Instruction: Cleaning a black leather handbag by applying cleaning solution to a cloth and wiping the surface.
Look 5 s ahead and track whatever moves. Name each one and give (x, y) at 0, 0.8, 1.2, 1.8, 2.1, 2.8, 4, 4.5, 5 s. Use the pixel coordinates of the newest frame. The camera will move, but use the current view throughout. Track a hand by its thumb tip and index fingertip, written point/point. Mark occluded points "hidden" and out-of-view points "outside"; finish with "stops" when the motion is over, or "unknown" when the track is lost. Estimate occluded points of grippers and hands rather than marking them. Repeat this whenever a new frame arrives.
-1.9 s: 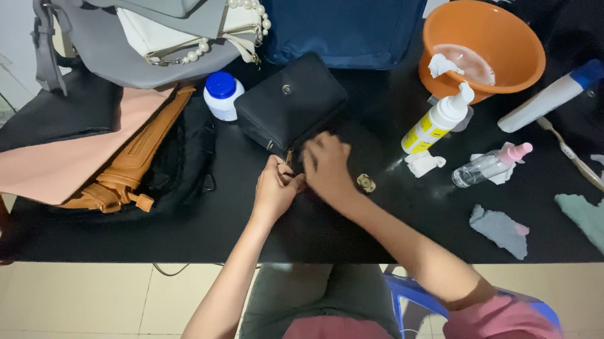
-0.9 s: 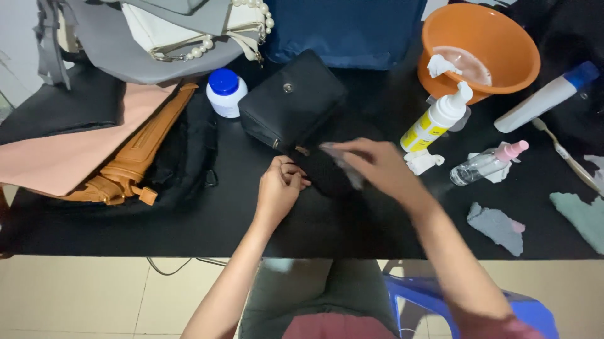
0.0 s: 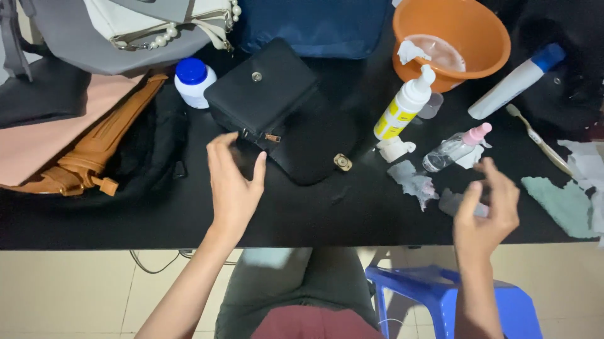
small white cloth: (411, 52) (413, 49) (423, 36) (431, 50) (434, 56) (458, 50) (448, 59) (449, 12) (324, 116)
left hand: (261, 155)/(237, 136) (274, 179)/(262, 155) (261, 187)/(247, 164) (256, 189)/(244, 167) (254, 190)/(242, 168) (252, 191)/(240, 169) (252, 187)/(243, 167) (251, 189)/(244, 169) (327, 120)/(313, 103)
right hand: (480, 182)/(486, 161) (429, 38)/(430, 40) (428, 31)/(429, 36) (428, 54)/(445, 68) (456, 55)/(446, 53) (455, 13)/(454, 31) (423, 33)/(445, 44) (436, 10)/(448, 17) (325, 115)/(318, 87)

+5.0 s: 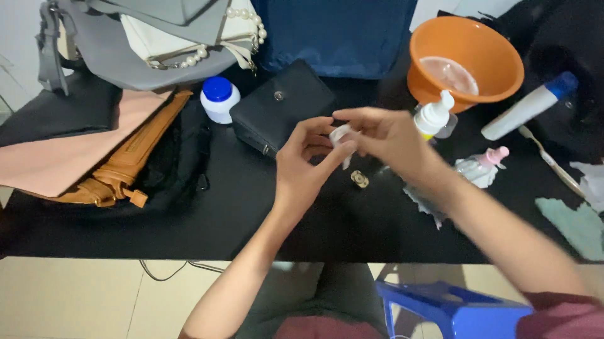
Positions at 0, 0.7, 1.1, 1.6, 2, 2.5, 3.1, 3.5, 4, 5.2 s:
small white cloth: (343, 139) (322, 153) (325, 149) (329, 156) (336, 155) (340, 129) (337, 129) (336, 130) (334, 130) (309, 172)
left hand: (346, 143)/(333, 126) (322, 148)/(320, 140) (315, 149)/(318, 140) (314, 152)/(313, 140) (304, 182)/(282, 178) (305, 181)/(286, 174) (294, 179)/(284, 169) stops
right hand: (343, 137)/(337, 111) (325, 146)/(328, 146) (333, 140)/(330, 146) (340, 158)/(323, 151) (328, 180)/(332, 158) (335, 150)/(333, 133) (295, 168)/(289, 152) (319, 142)/(317, 130) (329, 156)/(323, 136) (311, 190)/(306, 171)

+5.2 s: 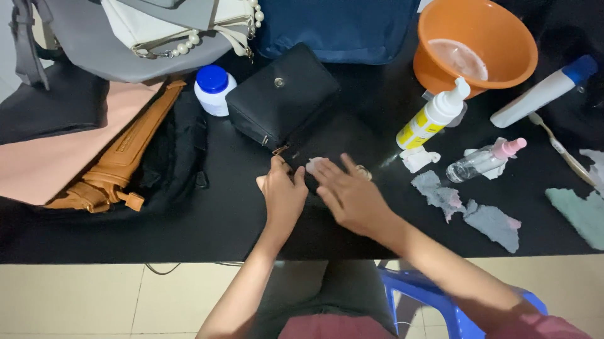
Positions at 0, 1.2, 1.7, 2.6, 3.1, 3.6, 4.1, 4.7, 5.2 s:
small white cloth: (315, 166) (343, 103) (346, 108) (366, 132) (363, 155) (329, 157) (292, 158) (329, 167) (350, 153)
left hand: (300, 168)/(291, 163) (300, 171)/(289, 164) (300, 171)/(290, 163) (302, 171)/(291, 164) (300, 171)/(291, 165) (297, 173)/(293, 164) (286, 172)/(293, 163) (304, 167)/(294, 167) (306, 170)/(295, 167)
right hand: (318, 185)/(312, 165) (318, 124)/(326, 114) (333, 125)/(342, 114) (334, 145)/(357, 130) (330, 164)/(366, 148) (303, 165)/(312, 143) (293, 179)/(288, 160) (326, 189)/(323, 165) (328, 185)/(337, 160)

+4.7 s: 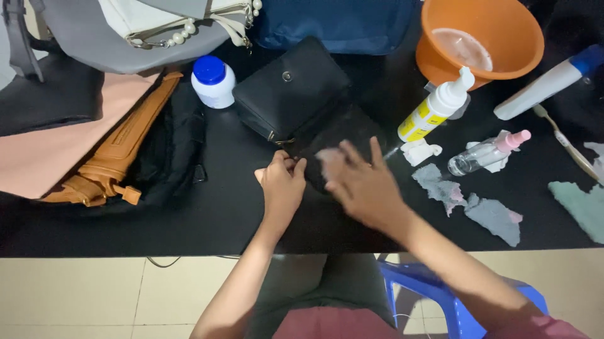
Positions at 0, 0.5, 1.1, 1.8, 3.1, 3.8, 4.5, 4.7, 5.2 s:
small white cloth: (329, 159) (350, 145) (337, 136) (316, 145) hidden (363, 134) (335, 155) (347, 126) (349, 100)
right hand: (326, 182)/(323, 158) (328, 178)/(338, 152) (316, 176)/(325, 141) (306, 179)/(313, 146) (280, 153)/(306, 134) (332, 155)/(358, 134) (310, 172)/(332, 157) (326, 154)/(338, 135) (326, 121)/(341, 108)

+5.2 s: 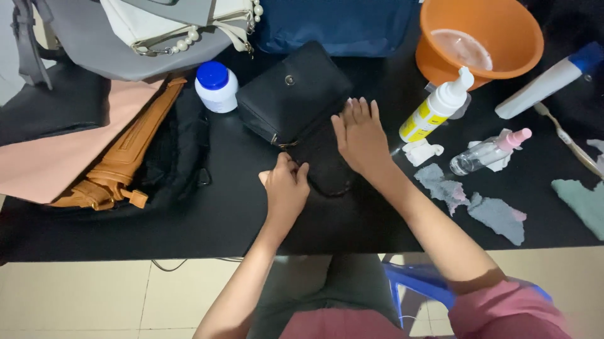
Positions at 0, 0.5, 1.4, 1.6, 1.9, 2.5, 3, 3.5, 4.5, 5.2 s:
small white cloth: (351, 102) (342, 116) (324, 144) (351, 134) (313, 159) (358, 130) (324, 157) (347, 137) (330, 122) (343, 106)
right hand: (328, 123)/(343, 110) (311, 159)/(302, 151) (311, 180)/(320, 152) (331, 167)/(339, 145) (307, 200)/(309, 170) (338, 161)/(343, 143) (312, 198)/(311, 163) (331, 167)/(340, 141) (318, 158)/(322, 132) (292, 130)/(323, 116)

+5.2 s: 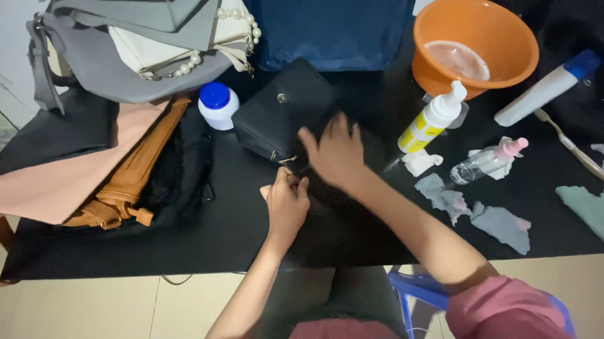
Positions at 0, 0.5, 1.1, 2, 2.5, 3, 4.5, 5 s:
small white cloth: (338, 119) (347, 108) (312, 157) (337, 166) (353, 154) (359, 130) (312, 155) (338, 168)
right hand: (289, 144)/(320, 129) (297, 141)/(336, 118) (291, 190)/(309, 161) (322, 200)/(327, 171) (331, 189)/(343, 158) (328, 159)/(349, 137) (306, 192)/(309, 163) (326, 196)/(334, 165)

